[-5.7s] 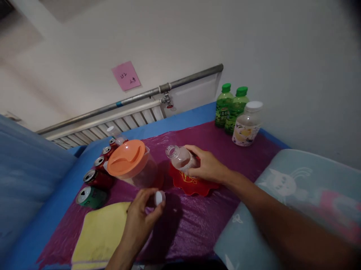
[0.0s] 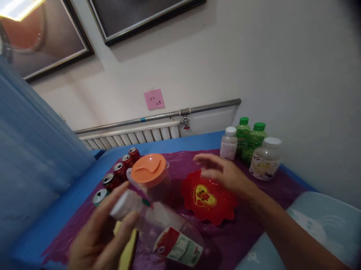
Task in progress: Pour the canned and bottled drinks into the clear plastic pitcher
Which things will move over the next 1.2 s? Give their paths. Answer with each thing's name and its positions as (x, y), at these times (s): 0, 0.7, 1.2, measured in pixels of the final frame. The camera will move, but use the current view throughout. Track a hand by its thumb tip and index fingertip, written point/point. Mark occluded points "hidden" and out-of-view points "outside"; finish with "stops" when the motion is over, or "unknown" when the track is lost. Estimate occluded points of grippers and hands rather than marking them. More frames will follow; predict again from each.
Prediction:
clear bottle with red label: (166, 234) (181, 209) (198, 173)
white cap of the red-label bottle: (121, 204) (148, 213) (156, 227)
left hand: (124, 216)/(116, 189) (150, 215)/(141, 202) (157, 229)/(155, 214)
right hand: (200, 171)/(193, 159) (197, 222)/(182, 199) (197, 188)/(196, 163)

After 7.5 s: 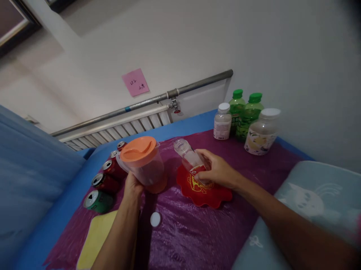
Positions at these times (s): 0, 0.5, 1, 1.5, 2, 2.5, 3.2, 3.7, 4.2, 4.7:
clear pitcher with orange lid: (144, 164) (134, 166) (138, 166) stops
clear bottle with red label: (192, 161) (191, 161) (192, 161) (190, 163) (188, 169) (190, 168) (192, 166) (204, 153) (198, 156) (194, 160)
white cap of the red-label bottle: (156, 219) (156, 219) (156, 219) (158, 205) (169, 160) (174, 154) (177, 148) (168, 215) (167, 211) (170, 202)
right hand: (194, 175)/(190, 153) (193, 173)/(190, 153) (193, 175)/(190, 154) (194, 178)/(189, 154) (195, 181)/(186, 156) (193, 183)/(187, 157) (193, 182)/(189, 153) (201, 166)/(200, 146) (197, 170)/(196, 148) (196, 174)/(193, 149)

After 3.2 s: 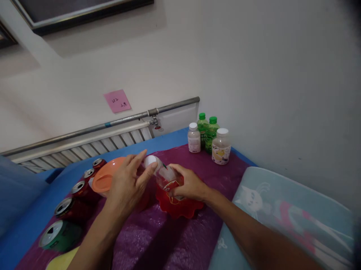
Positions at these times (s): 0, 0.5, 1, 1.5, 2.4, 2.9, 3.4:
clear bottle with red label: (168, 178) (177, 165) (171, 169) (169, 172) (166, 175) (164, 180) (164, 182)
white cap of the red-label bottle: (151, 162) (144, 231) (145, 230) (146, 216) (147, 198) (135, 174) (145, 173)
left hand: (154, 160)/(147, 151) (147, 192)/(144, 184) (148, 231)/(149, 220) (153, 209)/(151, 206) (138, 193)/(146, 183) (136, 174)/(131, 166) (149, 178)/(143, 166)
right hand: (169, 193)/(166, 166) (175, 178)/(175, 159) (173, 182)/(172, 161) (172, 186)/(170, 162) (171, 189)/(168, 164) (170, 192)/(165, 167) (169, 196)/(163, 171)

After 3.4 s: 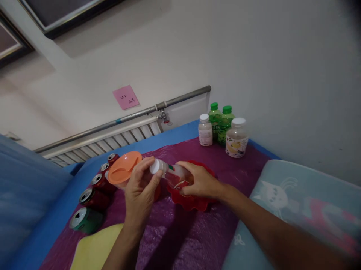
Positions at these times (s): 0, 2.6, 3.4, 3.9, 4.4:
clear bottle with red label: (176, 176) (210, 138) stops
white cap of the red-label bottle: (156, 167) (209, 118) stops
green drink can: (86, 221) (86, 221) (86, 221) (79, 222) (74, 229)
right hand: (181, 189)/(174, 166) (204, 160)/(206, 159) (194, 177)/(192, 174) (191, 180)/(190, 179) (189, 167)/(189, 164)

